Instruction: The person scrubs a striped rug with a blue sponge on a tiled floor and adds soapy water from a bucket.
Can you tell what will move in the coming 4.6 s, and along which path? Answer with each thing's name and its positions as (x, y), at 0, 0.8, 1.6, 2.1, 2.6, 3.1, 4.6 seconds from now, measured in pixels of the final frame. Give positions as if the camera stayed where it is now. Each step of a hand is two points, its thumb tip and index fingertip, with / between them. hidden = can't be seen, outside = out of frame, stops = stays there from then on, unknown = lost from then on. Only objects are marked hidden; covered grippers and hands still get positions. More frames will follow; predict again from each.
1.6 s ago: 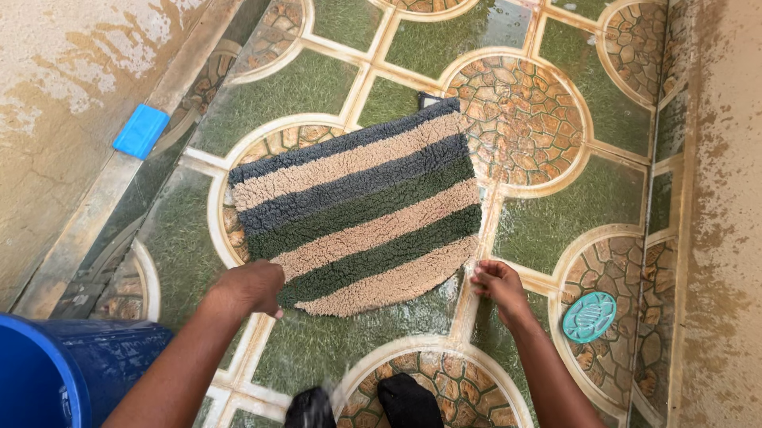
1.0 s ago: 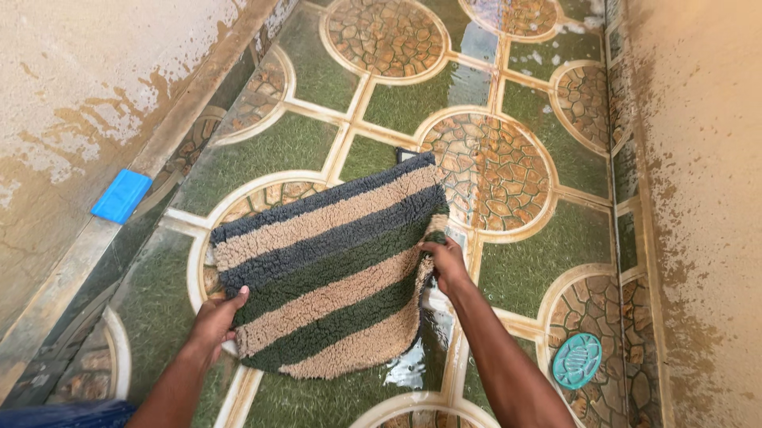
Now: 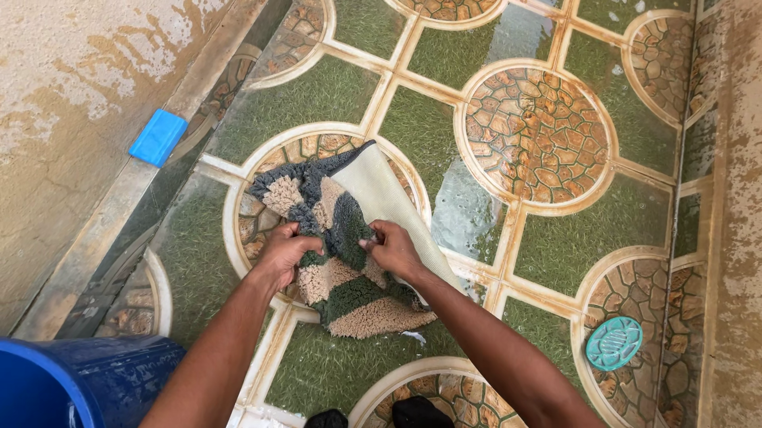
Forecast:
striped semicircular rug: (343, 244) (412, 235) (404, 201) (397, 203) (394, 201) (395, 250) (417, 265)
left hand: (318, 254)/(304, 226) (326, 258)/(324, 247) (280, 176)/(251, 137) (260, 255)/(238, 239) (322, 241)/(304, 241) (322, 314)/(314, 291) (288, 331)/(294, 316)
right hand: (361, 244)/(368, 236) (537, 230)/(549, 232) (585, 189)/(610, 137) (558, 230)/(571, 229) (505, 244)/(512, 240) (515, 300)/(532, 296) (587, 223)/(590, 217)

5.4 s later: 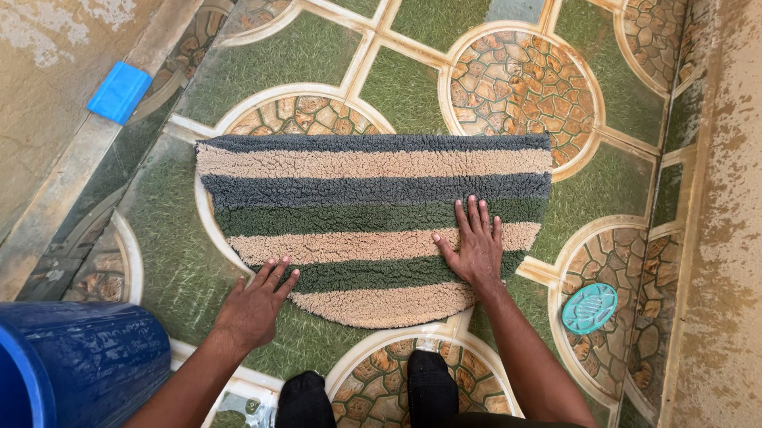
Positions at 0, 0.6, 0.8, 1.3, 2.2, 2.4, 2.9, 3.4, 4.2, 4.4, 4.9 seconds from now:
blue soap bar: (119, 93) (119, 93) (119, 93) (119, 93) (119, 93) (119, 93) (119, 93) (107, 77) (124, 70) (107, 63) (271, 197)
left hand: (258, 311)/(295, 272) (266, 308)/(274, 291) (255, 296)/(253, 268) (211, 167)/(168, 150) (185, 168)/(154, 169) (234, 176)/(203, 137) (164, 113)/(159, 125) (108, 86)/(125, 88) (137, 84)/(140, 86) (122, 82)/(134, 87) (267, 199)/(270, 199)
right hand: (435, 240)/(460, 202) (440, 258)/(455, 221) (445, 257)/(459, 222) (446, 269)/(461, 232) (450, 269)/(464, 235) (451, 267)/(464, 233) (445, 256)/(460, 223) (427, 248)/(440, 213) (429, 253)/(442, 217) (436, 252)/(451, 218) (432, 269)/(455, 229)

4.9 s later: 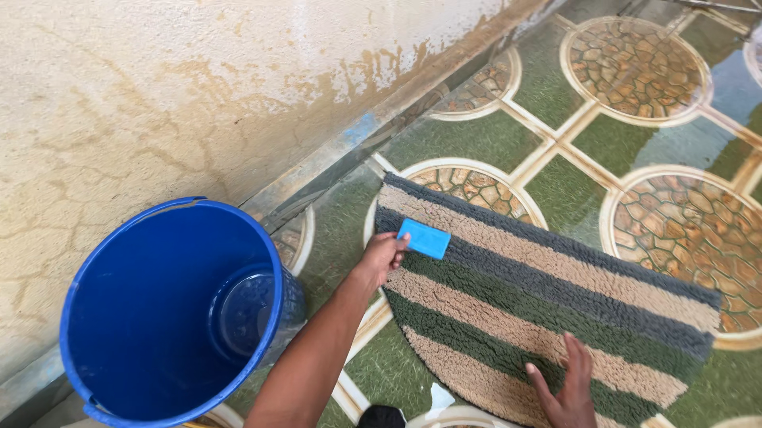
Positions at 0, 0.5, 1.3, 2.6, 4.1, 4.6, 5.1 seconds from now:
blue soap bar: (423, 239) (429, 258) (535, 289) (488, 373) (532, 372) (574, 264) (679, 348)
left hand: (409, 238)/(408, 238) (421, 268)/(409, 234) (438, 257)/(413, 223) (466, 252)/(448, 218) (476, 281)/(457, 236) (450, 240)/(447, 208) (452, 248)/(421, 220)
right hand: (533, 367)/(569, 338) (436, 303)/(442, 268) (536, 307)/(520, 282) (483, 394)/(472, 370) (520, 388)/(522, 364) (558, 281)/(558, 256) (660, 351)/(680, 339)

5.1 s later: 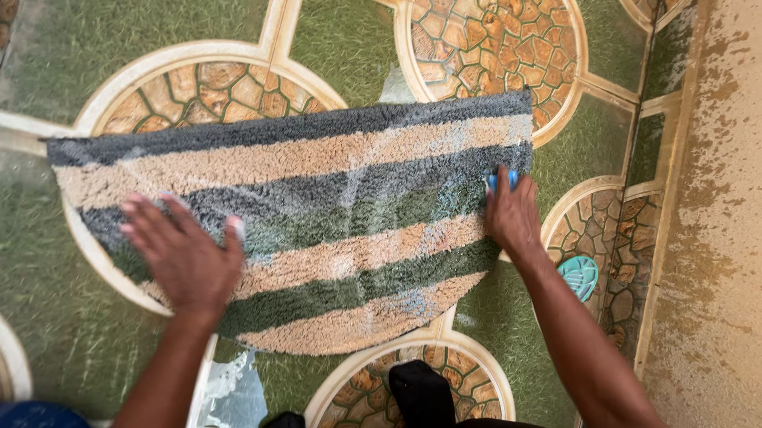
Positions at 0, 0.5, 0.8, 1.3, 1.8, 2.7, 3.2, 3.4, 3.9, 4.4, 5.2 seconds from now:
blue soap bar: (502, 181) (390, 352) (352, 344) (216, 300) outside outside stops
left hand: (229, 213)/(159, 190) (326, 305)/(324, 299) (321, 322)/(325, 308) (175, 259)/(205, 252) outside (21, 129)/outside (163, 187)/(95, 153) (259, 216)/(260, 176) (213, 202)/(163, 169) (239, 231)/(189, 196) (151, 222)/(77, 198)
right hand: (488, 190)/(501, 168) (387, 328)/(368, 310) (384, 298)/(333, 311) (346, 279)/(313, 271) (354, 264)/(338, 255) (302, 333)/(278, 295) (288, 159)/(300, 107) (270, 308)/(258, 263) (349, 127)/(378, 94) (438, 278)/(440, 236) (457, 201)/(467, 164)

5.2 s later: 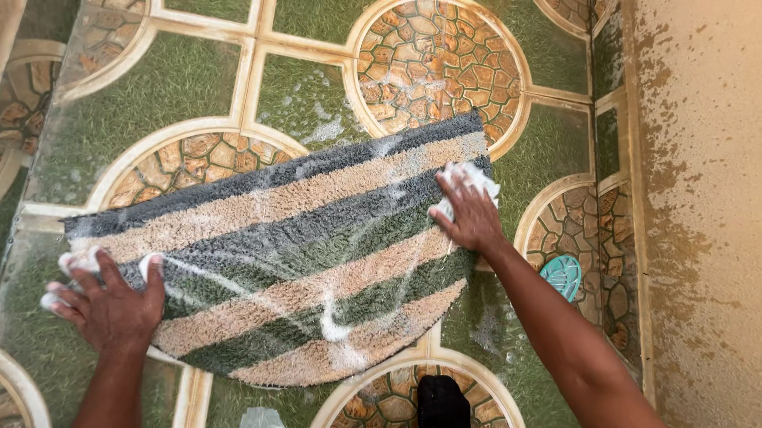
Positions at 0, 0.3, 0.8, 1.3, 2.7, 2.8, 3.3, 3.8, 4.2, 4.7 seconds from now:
teal oval scrub brush: (561, 278) (561, 278) (561, 278) (561, 278) (556, 257) (545, 258) (409, 274) (392, 227) (408, 183) (425, 144)
left hand: (156, 259)/(97, 245) (210, 224)/(146, 210) (221, 193)/(180, 166) (263, 267)/(247, 241) (329, 330)/(319, 287) (321, 325)/(313, 288) (319, 324)/(318, 283) (343, 274)/(336, 240) (345, 269)/(322, 235) (349, 270)/(322, 237)
right hand: (434, 210)/(442, 174) (364, 153)/(390, 131) (426, 127)/(445, 105) (269, 303)/(252, 273) (525, 268)/(581, 243) (521, 265)/(571, 243) (402, 300)/(422, 258) (390, 246)/(393, 209) (404, 201)/(418, 162) (420, 161)/(428, 120)

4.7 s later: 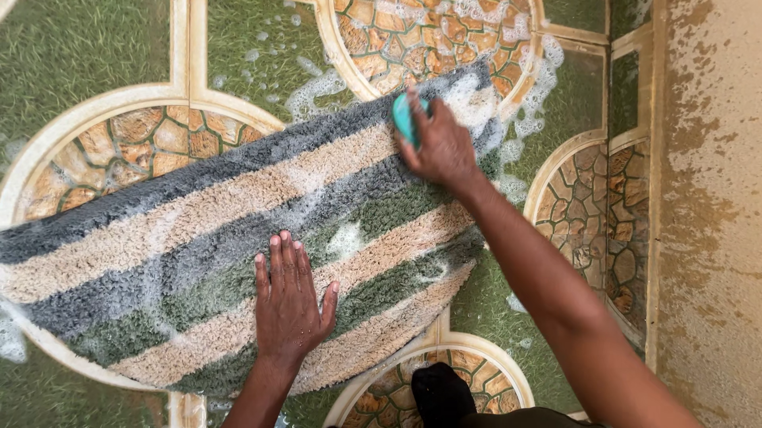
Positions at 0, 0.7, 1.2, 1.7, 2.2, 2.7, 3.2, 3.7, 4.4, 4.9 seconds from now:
teal oval scrub brush: (408, 119) (370, 159) (418, 110) (443, 86) (431, 188) (431, 178) (459, 81) (414, 163) (435, 199) (427, 166)
left hand: (332, 284)/(294, 245) (346, 255)/(322, 201) (342, 252)/(323, 199) (337, 249)/(321, 202) (334, 251)/(320, 202) (332, 247)/(315, 196) (337, 250)/(323, 199) (335, 253)/(319, 201) (331, 256)/(319, 202) (328, 258)/(316, 207)
right hand: (402, 138)/(410, 87) (363, 178)/(361, 131) (404, 122)/(427, 80) (430, 99)/(444, 54) (430, 213)/(414, 176) (421, 198)/(412, 159) (445, 90)/(459, 50) (404, 183)/(401, 137) (428, 219)/(417, 181) (416, 186)/(418, 142)

